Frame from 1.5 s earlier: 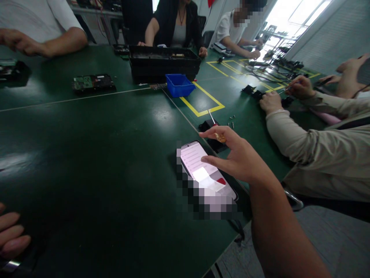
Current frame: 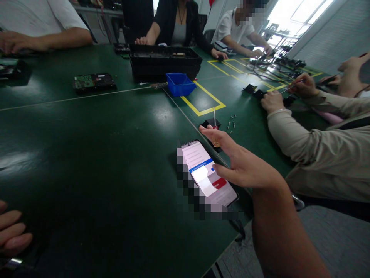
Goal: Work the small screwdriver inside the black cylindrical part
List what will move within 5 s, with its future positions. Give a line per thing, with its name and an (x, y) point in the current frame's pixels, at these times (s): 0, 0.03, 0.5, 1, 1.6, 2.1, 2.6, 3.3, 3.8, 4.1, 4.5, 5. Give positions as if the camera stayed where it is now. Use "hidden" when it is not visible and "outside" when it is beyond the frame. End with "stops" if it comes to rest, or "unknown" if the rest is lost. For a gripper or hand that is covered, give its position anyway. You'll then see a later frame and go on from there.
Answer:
small red-handled screwdriver: (216, 127) (216, 127) (196, 157) hidden outside outside outside outside outside outside outside (7, 208)

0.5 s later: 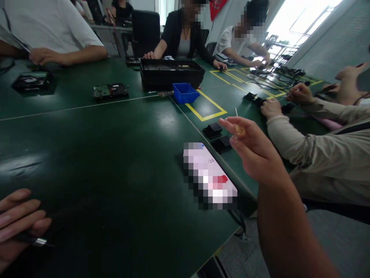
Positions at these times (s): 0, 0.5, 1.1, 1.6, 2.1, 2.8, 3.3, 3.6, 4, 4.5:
small red-handled screwdriver: (203, 151) hidden outside (22, 209) (14, 222) (9, 232) (14, 226) (8, 220) (42, 198) (57, 189)
black cylindrical part with silver rim: hidden outside (15, 217) (17, 220) (17, 219) (14, 221) (13, 221) (13, 220) (11, 216) (26, 215)

